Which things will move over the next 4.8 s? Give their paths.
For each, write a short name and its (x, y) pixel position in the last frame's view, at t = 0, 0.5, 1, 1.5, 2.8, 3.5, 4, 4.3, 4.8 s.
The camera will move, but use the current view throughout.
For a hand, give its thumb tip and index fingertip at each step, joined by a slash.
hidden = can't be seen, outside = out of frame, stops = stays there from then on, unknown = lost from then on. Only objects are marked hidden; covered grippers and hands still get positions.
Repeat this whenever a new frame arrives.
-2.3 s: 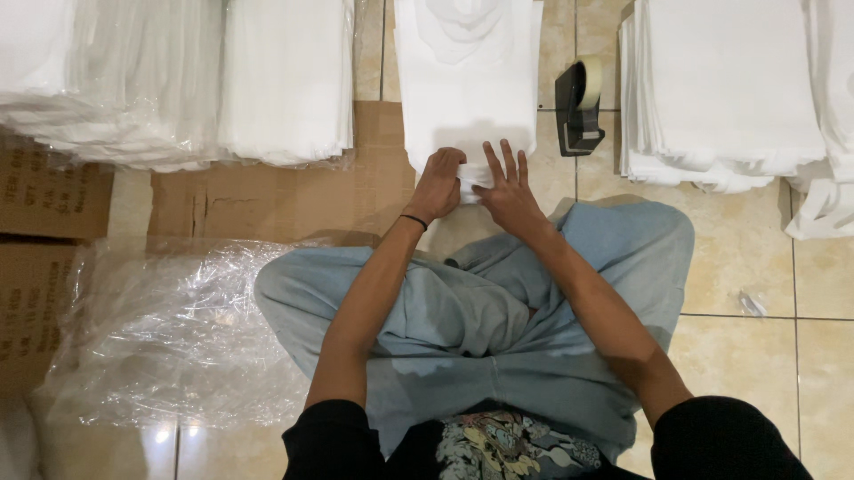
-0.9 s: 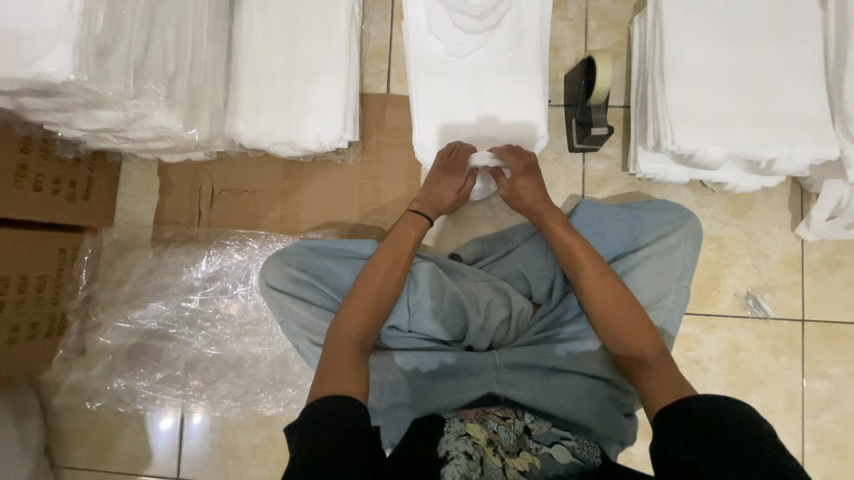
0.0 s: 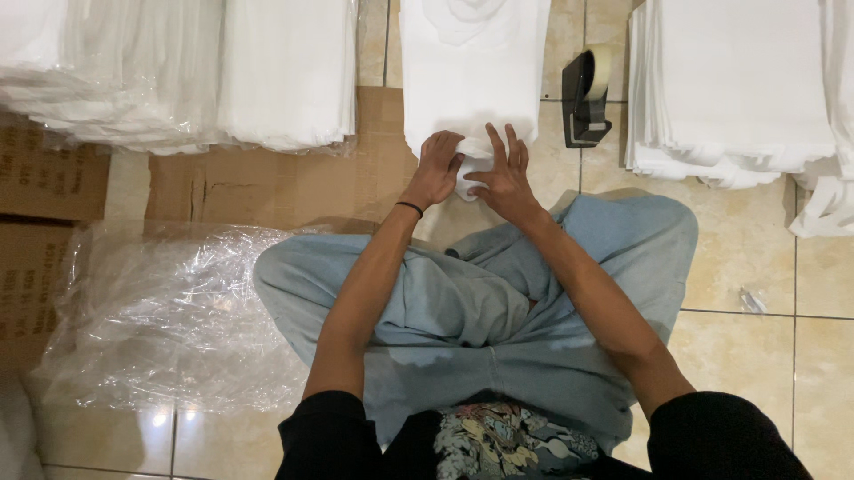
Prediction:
right hand: (465, 189)/(468, 180) (474, 179)/(478, 176) (485, 163)/(485, 160) (487, 157)/(489, 155) (473, 173)/(477, 172) (488, 159)/(486, 158) (482, 197)/(484, 183) (486, 192)/(480, 184) (486, 158)/(484, 154)

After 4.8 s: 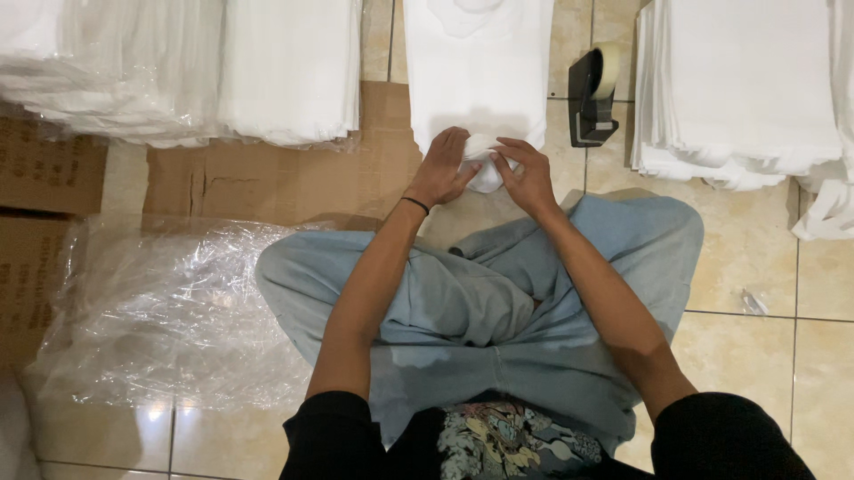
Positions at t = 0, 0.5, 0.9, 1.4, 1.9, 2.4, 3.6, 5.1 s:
left hand: (477, 160)/(470, 143) (468, 159)/(470, 140) (463, 143)/(466, 124) (460, 151)/(466, 135) (473, 162)/(472, 142) (470, 154)/(469, 137) (469, 158)/(470, 137) (418, 149)/(429, 79)
right hand: (492, 155)/(490, 151) (496, 174)/(510, 164) (491, 191)/(490, 178) (487, 182)/(485, 178) (492, 160)/(493, 159) (491, 193)/(498, 184) (494, 157)/(491, 155) (520, 160)/(538, 79)

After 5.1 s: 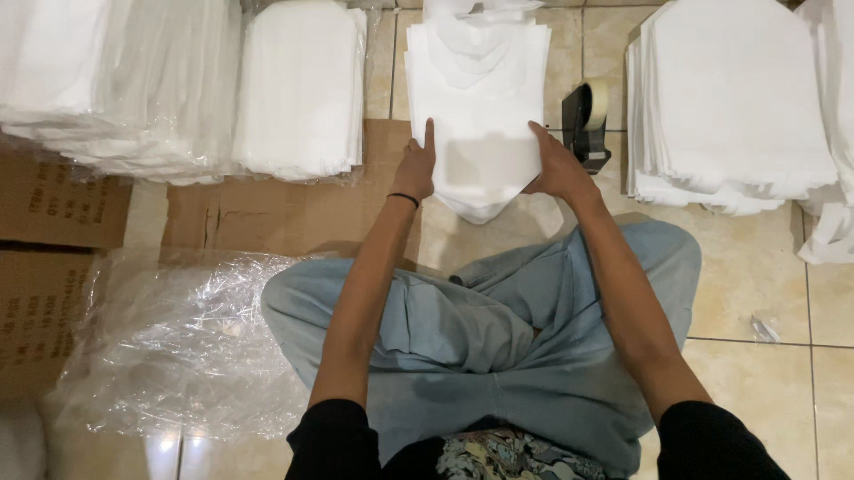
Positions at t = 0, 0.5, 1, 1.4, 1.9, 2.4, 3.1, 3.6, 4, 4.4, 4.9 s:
stack of loose white fabric bags: (478, 116) (485, 115) (515, 106) (517, 100) (515, 98) (518, 87) stops
plastic-wrapped bundle of white bags: (302, 91) (302, 91) (302, 91) (302, 91) (302, 91) (302, 91) (291, 94) (301, 95) (304, 94) (145, 30) outside
left hand: (421, 185)/(429, 121) (426, 183)/(435, 118) (450, 173)/(458, 106) (451, 177)/(465, 121) (390, 168)/(379, 129) (360, 179)/(329, 135) (273, 138)/(289, 159) (297, 144)/(301, 145) (272, 152)/(272, 138) (74, 127)/(78, 121) outside
right hand: (517, 195)/(531, 120) (518, 192)/(540, 111) (537, 189)/(571, 110) (541, 181)/(584, 106) (539, 193)/(565, 135) (539, 167)/(543, 123) (346, 81)/(366, 87) (335, 73)/(341, 81) (347, 76)/(345, 69) outside outside

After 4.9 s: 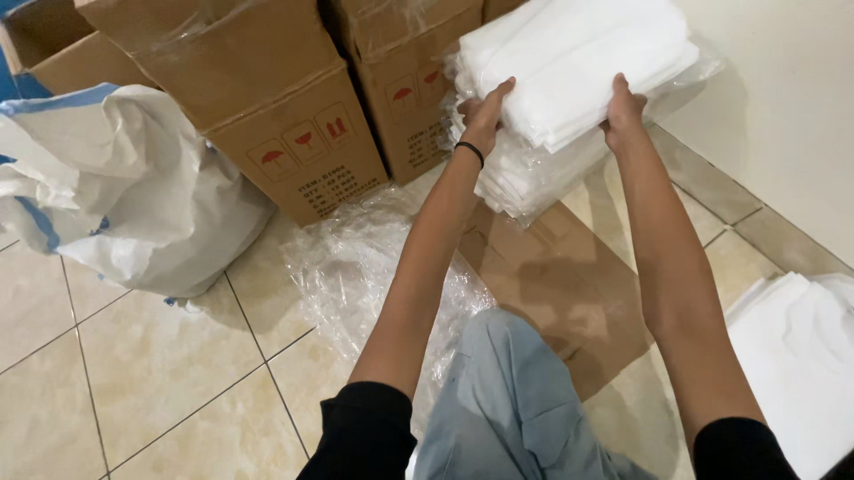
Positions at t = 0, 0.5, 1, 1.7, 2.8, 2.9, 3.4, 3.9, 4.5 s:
stack of loose white fabric bags: (798, 363) (798, 363) (798, 363) (788, 360) (792, 380) (796, 383) (787, 376) stops
plastic-wrapped bundle of white bags: (576, 61) (566, 50) (546, 71) stops
left hand: (509, 78)/(461, 105) (498, 68)/(447, 89) (693, 206)/(691, 200) (738, 424)/(746, 405) (713, 412)/(715, 411) (716, 413)/(720, 412) (695, 400)/(712, 411) (703, 411)/(717, 422) (717, 417)/(713, 414)
right hand: (619, 74)/(622, 89) (642, 47)/(631, 62) (763, 245)/(757, 230) (739, 435)/(762, 422) (743, 465)/(766, 457) (734, 467)/(748, 455) (721, 453)/(721, 443) (736, 450)/(734, 443) (736, 451)/(749, 455)

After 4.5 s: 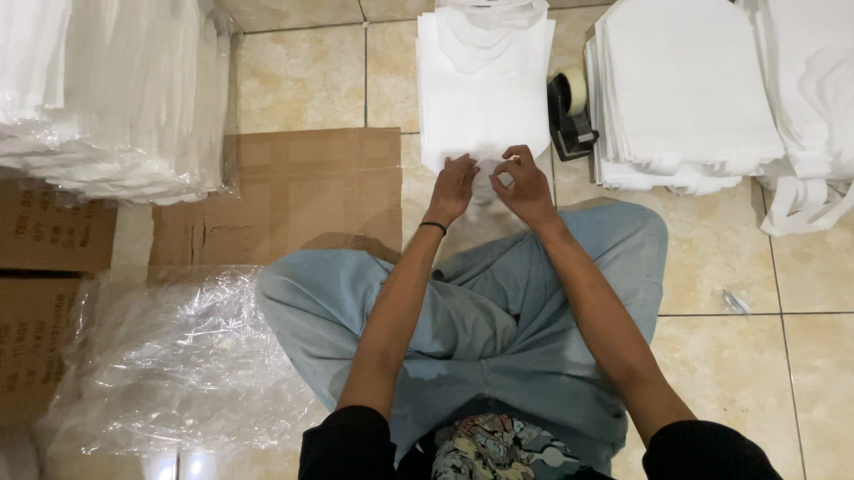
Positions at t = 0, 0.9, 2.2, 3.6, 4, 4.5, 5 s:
left hand: (476, 166)/(477, 166) (471, 168)/(477, 157) (476, 180)/(481, 169) (484, 181)/(478, 173) (483, 174)/(480, 172) (483, 174)/(482, 172) (474, 166)/(477, 166)
right hand: (492, 177)/(498, 172) (498, 174)/(500, 162) (498, 166)/(494, 163) (496, 172)/(493, 173) (492, 193)/(503, 166) (499, 170)/(498, 164) (482, 194)/(483, 184)

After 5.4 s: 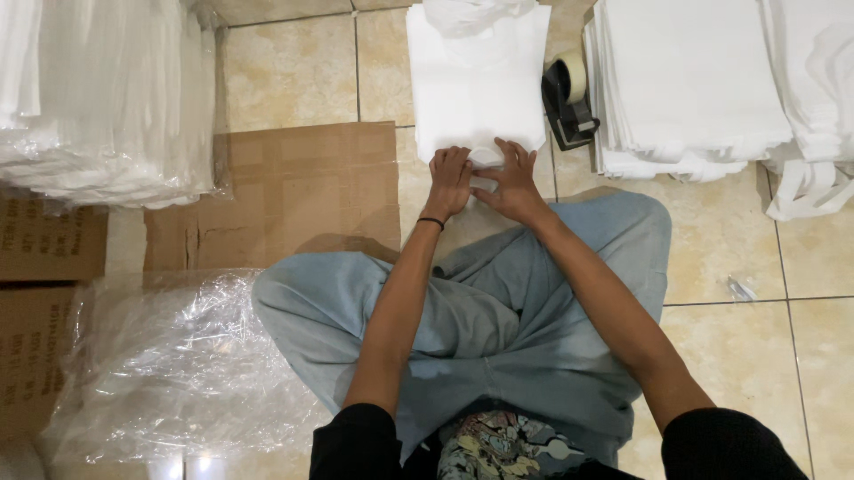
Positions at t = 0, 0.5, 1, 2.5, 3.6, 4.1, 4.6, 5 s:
stack of loose white fabric bags: (478, 83) (478, 81) (477, 86) (475, 84) (473, 95) (467, 98) (469, 98) (472, 106)
left hand: (468, 162)/(474, 163) (463, 160)/(472, 160) (473, 170)/(475, 161) (459, 160)/(468, 157) (420, 156)/(401, 135) (417, 150)/(396, 135) (417, 150)/(398, 138) (417, 160)/(400, 143)
right hand: (473, 188)/(476, 175) (484, 172)/(485, 172) (491, 161)/(491, 161) (486, 170)/(484, 166) (505, 167)/(484, 162) (490, 182)/(469, 176) (525, 145)/(516, 140) (510, 99)/(517, 106)

